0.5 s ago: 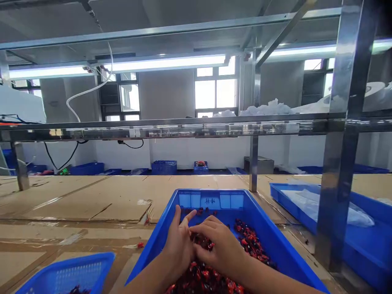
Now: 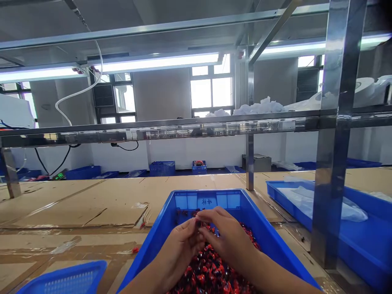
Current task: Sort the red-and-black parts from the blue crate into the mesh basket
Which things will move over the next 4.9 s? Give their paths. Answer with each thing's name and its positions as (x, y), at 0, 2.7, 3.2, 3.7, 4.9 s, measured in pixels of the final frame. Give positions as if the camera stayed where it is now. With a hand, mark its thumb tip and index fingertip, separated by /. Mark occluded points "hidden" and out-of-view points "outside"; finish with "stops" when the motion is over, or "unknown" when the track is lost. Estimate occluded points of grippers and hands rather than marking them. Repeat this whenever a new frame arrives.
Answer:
right hand: (203, 229)/(196, 219) (148, 245)/(144, 241) (203, 235)/(198, 241) (205, 240)/(202, 237) (192, 239)/(192, 238)

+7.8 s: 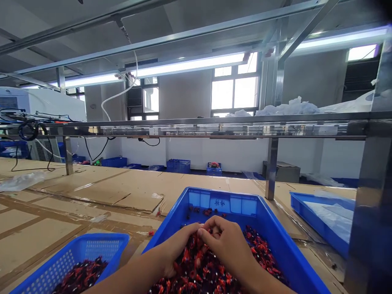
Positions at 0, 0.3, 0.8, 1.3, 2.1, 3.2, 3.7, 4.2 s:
handful of red-and-black parts: (190, 251) (189, 244) (191, 244) (190, 245) (187, 246) (187, 245) (188, 243) (183, 246)
right hand: (202, 230)/(204, 233) (216, 213)/(221, 225) (231, 218)/(235, 223) (211, 215)/(214, 229) (204, 227)/(203, 230) (204, 247)/(200, 239) (213, 213)/(211, 228) (191, 263)/(187, 258)

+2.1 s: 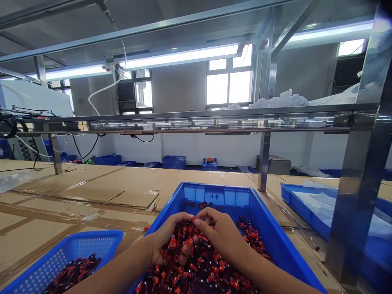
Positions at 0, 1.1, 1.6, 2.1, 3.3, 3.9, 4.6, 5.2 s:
left hand: (192, 216)/(197, 234) (189, 217)/(193, 232) (190, 216)/(194, 232) (189, 214)/(192, 231) (192, 218)/(196, 237) (190, 215)/(196, 229) (198, 230)/(200, 242) (193, 222)/(197, 245)
right hand: (197, 220)/(196, 223) (195, 239)/(192, 232) (205, 207)/(203, 220) (184, 255)/(180, 251) (200, 210)/(198, 224) (203, 216)/(198, 225) (197, 223)/(188, 221) (201, 214)/(199, 224)

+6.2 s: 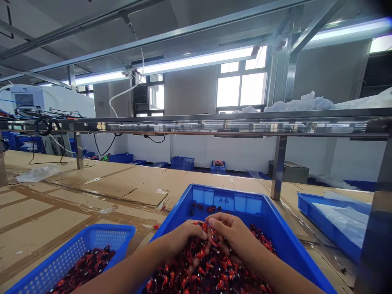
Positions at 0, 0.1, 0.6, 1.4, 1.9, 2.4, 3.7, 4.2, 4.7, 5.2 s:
left hand: (205, 237)/(211, 247) (206, 238)/(212, 248) (204, 240)/(213, 247) (203, 242)/(213, 248) (201, 238)/(212, 243) (201, 240)/(214, 246) (203, 242)/(208, 249) (202, 246)/(211, 253) (198, 243)/(209, 249) (199, 241)/(217, 244)
right hand: (209, 218)/(207, 224) (206, 221)/(204, 226) (218, 210)/(213, 217) (216, 215)/(210, 222) (216, 222)/(209, 225) (228, 223)/(219, 224) (211, 237)/(204, 224) (214, 237)/(207, 230) (205, 243)/(197, 227) (214, 214)/(211, 221)

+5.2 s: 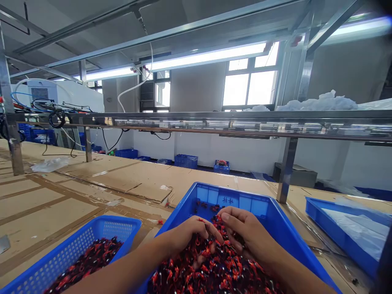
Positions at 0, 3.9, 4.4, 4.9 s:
handful of red-and-black parts: (200, 244) outside outside outside
left hand: (205, 239)/(224, 243) outside outside outside

